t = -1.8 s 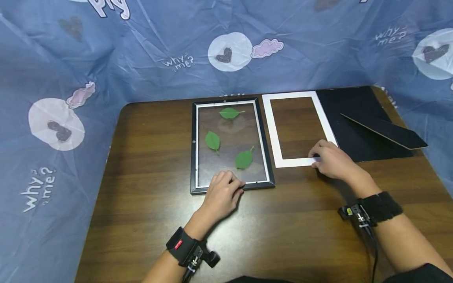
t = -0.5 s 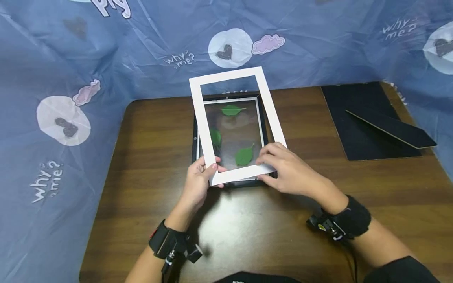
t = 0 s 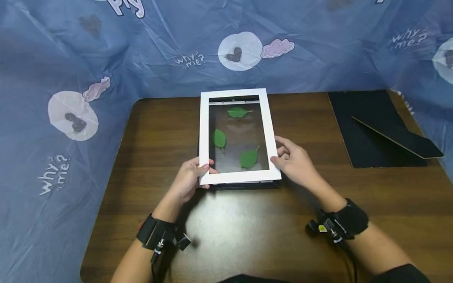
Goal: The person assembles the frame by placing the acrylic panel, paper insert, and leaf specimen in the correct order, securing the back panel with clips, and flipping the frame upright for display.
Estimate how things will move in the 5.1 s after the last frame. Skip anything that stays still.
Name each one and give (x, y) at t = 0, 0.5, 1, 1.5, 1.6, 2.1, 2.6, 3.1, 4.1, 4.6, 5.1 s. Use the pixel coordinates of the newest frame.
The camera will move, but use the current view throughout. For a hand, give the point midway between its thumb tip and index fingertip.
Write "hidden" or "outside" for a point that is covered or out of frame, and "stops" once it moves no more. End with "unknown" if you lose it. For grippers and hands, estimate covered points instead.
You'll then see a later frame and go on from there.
left hand: (210, 163) (208, 162) (208, 159) (204, 155) (204, 155) stops
right hand: (268, 147) (264, 150) (263, 146) (263, 146) (263, 146) (263, 149) (263, 150) (262, 134) (246, 117) (277, 109) unknown

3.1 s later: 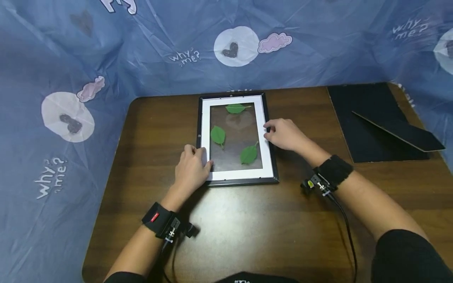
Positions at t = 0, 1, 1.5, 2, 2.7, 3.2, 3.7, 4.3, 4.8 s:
black back panel with stand: (376, 122) (376, 122) (376, 122) (372, 125) (367, 128) (282, 135) (248, 137) (233, 139) (233, 136)
left hand: (207, 155) (205, 156) (205, 155) (205, 156) (213, 156) (254, 168) (213, 165) (200, 167) (198, 162)
right hand: (260, 131) (244, 114) (275, 105) unknown

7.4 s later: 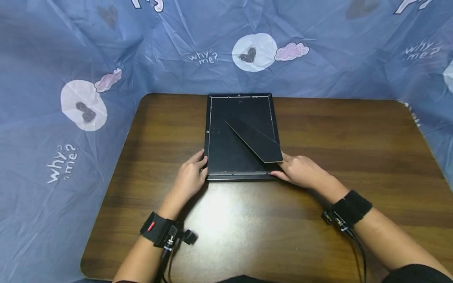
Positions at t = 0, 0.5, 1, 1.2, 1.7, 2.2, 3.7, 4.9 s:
left hand: (206, 161) (206, 159) (204, 155) (203, 153) (203, 153) (204, 154) (213, 157) (233, 166)

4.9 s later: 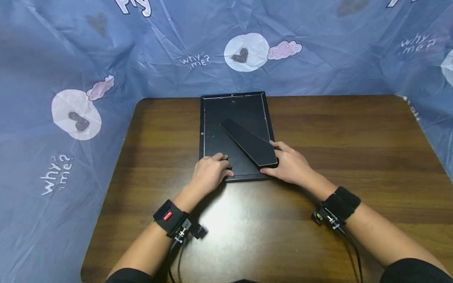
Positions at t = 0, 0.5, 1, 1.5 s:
left hand: (230, 168) (230, 167) (216, 110) unknown
right hand: (262, 162) (261, 158) (255, 107) unknown

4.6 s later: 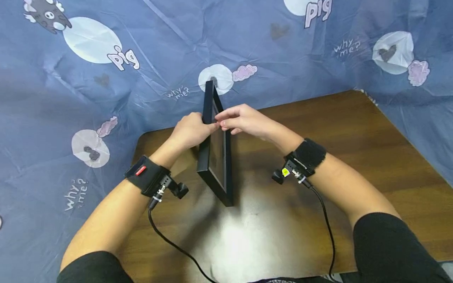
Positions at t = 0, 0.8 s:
black picture frame: (216, 144) (206, 125)
left hand: (211, 128) (186, 120)
right hand: (221, 121) (234, 138)

